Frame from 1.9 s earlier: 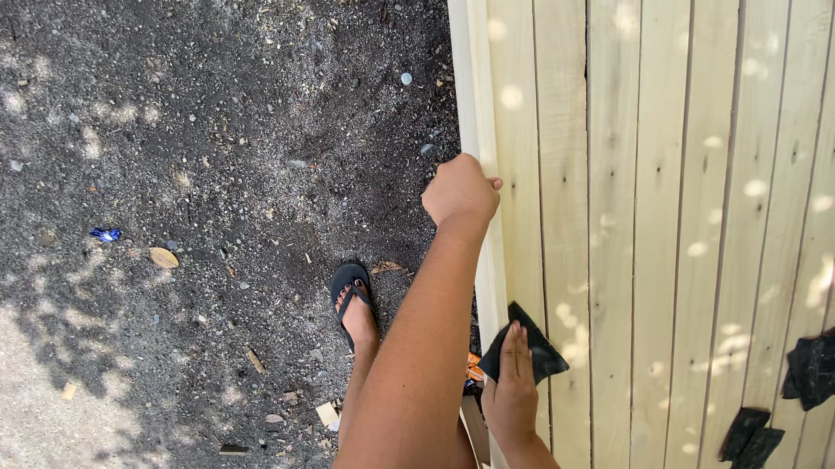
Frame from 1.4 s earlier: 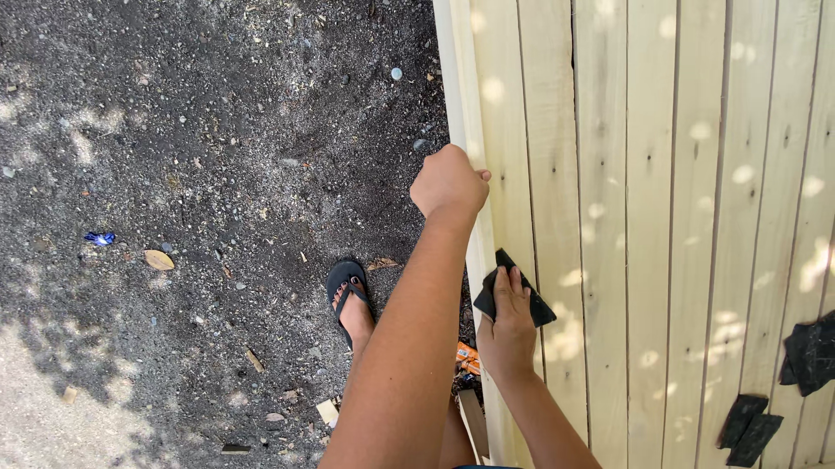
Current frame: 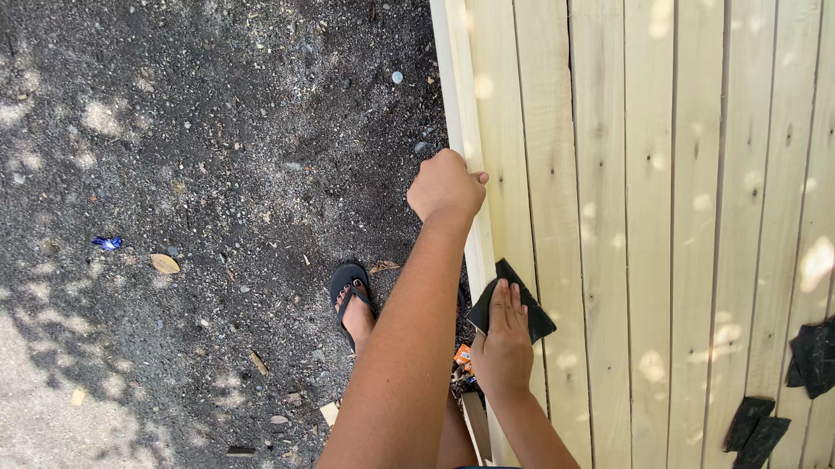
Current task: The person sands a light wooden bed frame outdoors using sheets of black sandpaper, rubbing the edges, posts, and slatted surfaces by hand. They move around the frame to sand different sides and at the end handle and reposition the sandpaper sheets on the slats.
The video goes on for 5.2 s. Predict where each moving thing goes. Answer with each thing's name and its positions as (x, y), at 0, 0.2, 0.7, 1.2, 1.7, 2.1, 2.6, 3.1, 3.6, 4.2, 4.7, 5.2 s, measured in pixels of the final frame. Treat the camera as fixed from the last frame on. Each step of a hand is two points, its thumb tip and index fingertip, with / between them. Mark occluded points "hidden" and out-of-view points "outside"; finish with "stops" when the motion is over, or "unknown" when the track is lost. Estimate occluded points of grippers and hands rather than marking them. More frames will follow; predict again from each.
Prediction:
black sandpaper sheet: (510, 305) (506, 275) (508, 296) (508, 274) (510, 297) (516, 270) (537, 307) (536, 310) (517, 305) (505, 228) (518, 300) (505, 204)
left hand: (484, 180)/(461, 183) (482, 177)/(461, 182) (484, 179)/(462, 185) (483, 178)/(463, 188) (483, 178)/(463, 186) (483, 176)/(462, 186) (478, 276)/(483, 257) (492, 279)/(492, 266) (380, 301)/(371, 287) (408, 256)/(406, 246) (399, 278)/(397, 269) (413, 250)/(413, 240)
right hand: (485, 310)/(501, 267) (485, 301)/(500, 262) (485, 301)/(500, 262) (483, 299)/(501, 257) (483, 308)/(498, 262) (486, 294)/(502, 248) (501, 315)/(523, 281) (494, 319)/(521, 281) (479, 322)/(502, 282) (455, 251)/(481, 199) (482, 311)/(507, 274) (473, 217)/(475, 160)

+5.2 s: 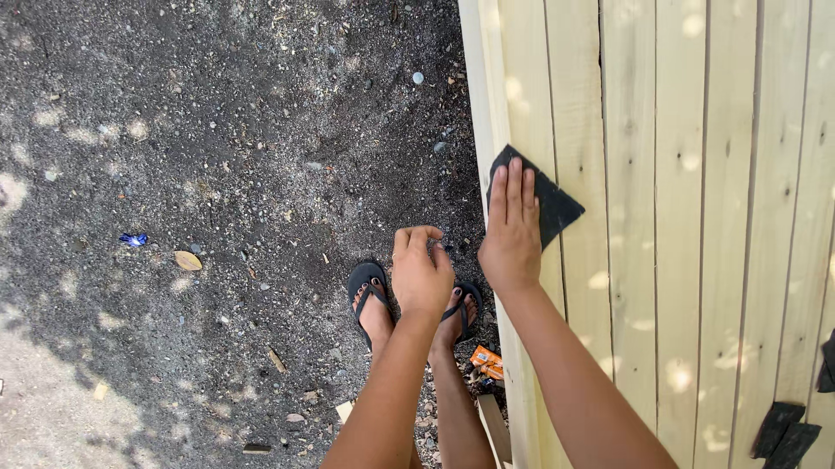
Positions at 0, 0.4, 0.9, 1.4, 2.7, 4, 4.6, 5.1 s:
black sandpaper sheet: (532, 202) (538, 283) (502, 248) (489, 208) outside outside (478, 65) outside
left hand: (437, 248)/(437, 238) (512, 261)/(497, 258) (461, 254)/(449, 257) (485, 215)/(462, 190) outside outside (491, 54)/(463, 67) outside
right hand: (498, 216)/(503, 157) (507, 301)/(528, 262) (482, 257)/(534, 230) (479, 206)/(529, 181) outside outside (444, 57)/outside outside

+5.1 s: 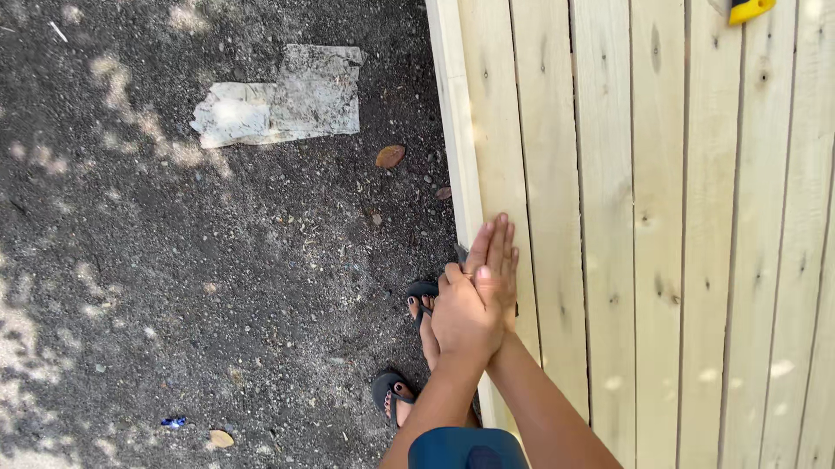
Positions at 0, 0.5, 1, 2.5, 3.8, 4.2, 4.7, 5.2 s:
black sandpaper sheet: (483, 276) (451, 9) (476, 196) (464, 73) outside outside outside outside
left hand: (485, 277)/(465, 286) outside/(432, 6) (479, 188)/(452, 197) (461, 42)/(439, 76) outside outside outside outside
right hand: (449, 264)/(491, 217) outside (436, 190)/(489, 124) (414, 68)/outside outside outside outside outside

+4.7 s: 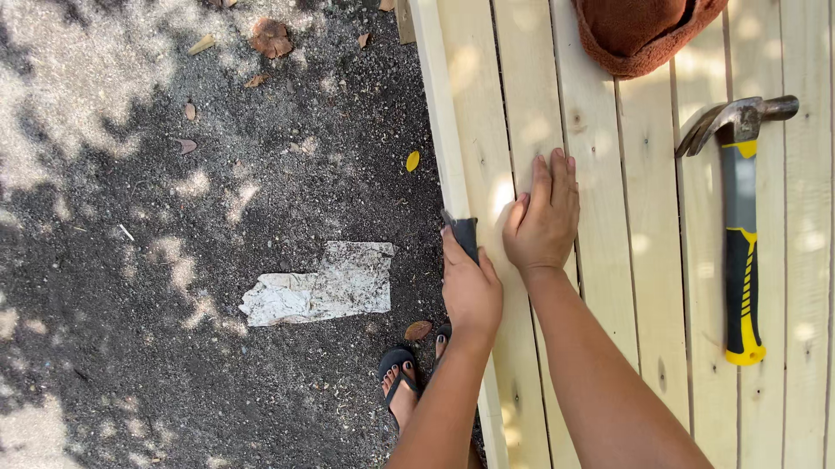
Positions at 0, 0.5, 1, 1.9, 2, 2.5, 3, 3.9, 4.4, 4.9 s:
black sandpaper sheet: (461, 241) (438, 142) (458, 229) (436, 113) (452, 202) (435, 94) (441, 160) (458, 228) (429, 67) (456, 223)
left hand: (482, 250)/(442, 229) (459, 158)/(425, 145) (476, 234)/(430, 211) (453, 128)/(419, 115) (471, 210)/(426, 182) (450, 109)/(413, 99) (433, 142)/(416, 124) (473, 234)/(428, 208) (445, 81)/(411, 70) (470, 240)/(429, 215)
right hand: (526, 198)/(541, 157) (520, 211)/(538, 171) (518, 214)/(536, 174) (517, 216)/(535, 177) stops

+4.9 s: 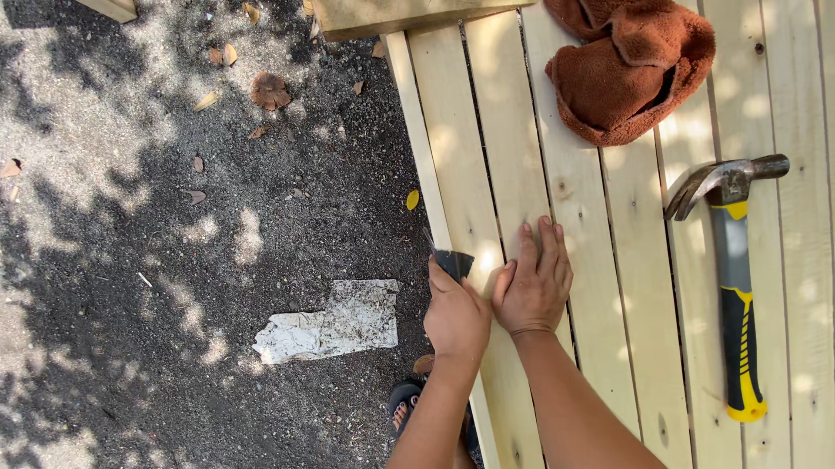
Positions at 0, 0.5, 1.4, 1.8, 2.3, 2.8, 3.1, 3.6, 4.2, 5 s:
black sandpaper sheet: (453, 267) (404, 67) (427, 151) (420, 123) (443, 230) (454, 282) (424, 132) (448, 258) (455, 293) (420, 90)
left hand: (467, 284)/(427, 261) (420, 80)/(394, 80) (432, 152)/(397, 131) (424, 131)/(396, 112) (442, 229)/(418, 203) (452, 285)/(424, 258) (425, 144)/(395, 121) (462, 270)/(420, 246) (467, 302)/(427, 272) (429, 91)/(400, 84)
right hand: (513, 266)/(528, 226) (511, 269)/(525, 229) (511, 274)/(526, 234) (512, 273)/(528, 234) (512, 271)/(527, 230) (512, 268)/(526, 229) (513, 268)/(528, 228) (512, 271)/(527, 231) (508, 270)/(523, 231) (518, 250)/(521, 216)

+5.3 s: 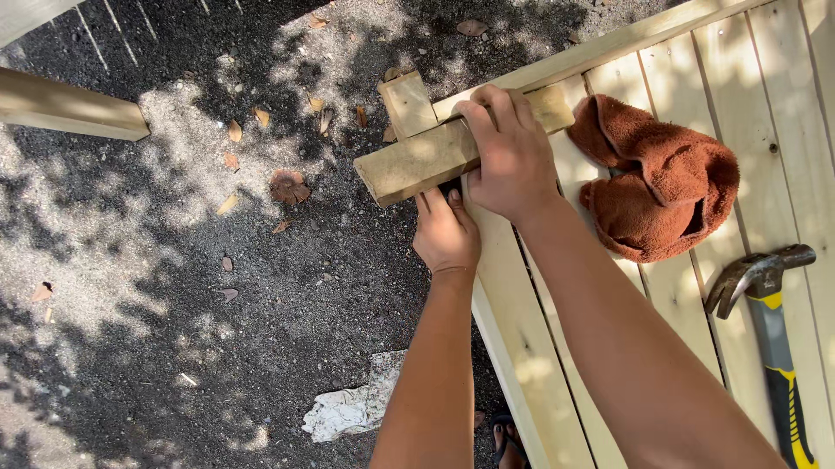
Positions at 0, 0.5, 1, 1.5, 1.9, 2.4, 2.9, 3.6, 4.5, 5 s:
black sandpaper sheet: (446, 193) (445, 188) (445, 193) (461, 243) (443, 200) (468, 271) (479, 290) (481, 300) (441, 207) (420, 174)
wooden block: (463, 143) (626, 71) (628, 90) stops
left hand: (455, 191)/(430, 177) (455, 197)/(422, 162) (449, 194)/(411, 177) (454, 237)/(429, 226) (435, 197)/(415, 189) (468, 266)/(434, 247) (478, 281)/(440, 261) (479, 292)/(442, 274) (431, 198)/(413, 188) (450, 175)/(409, 180)
right hand: (484, 164)/(471, 111) (640, 126)/(652, 75) (505, 188)/(517, 144) (502, 185)/(515, 139) (501, 182)/(512, 138) (501, 185)/(513, 139) (503, 184)/(514, 139) (501, 188)/(513, 141) (502, 194)/(514, 149) (505, 196)/(516, 151)

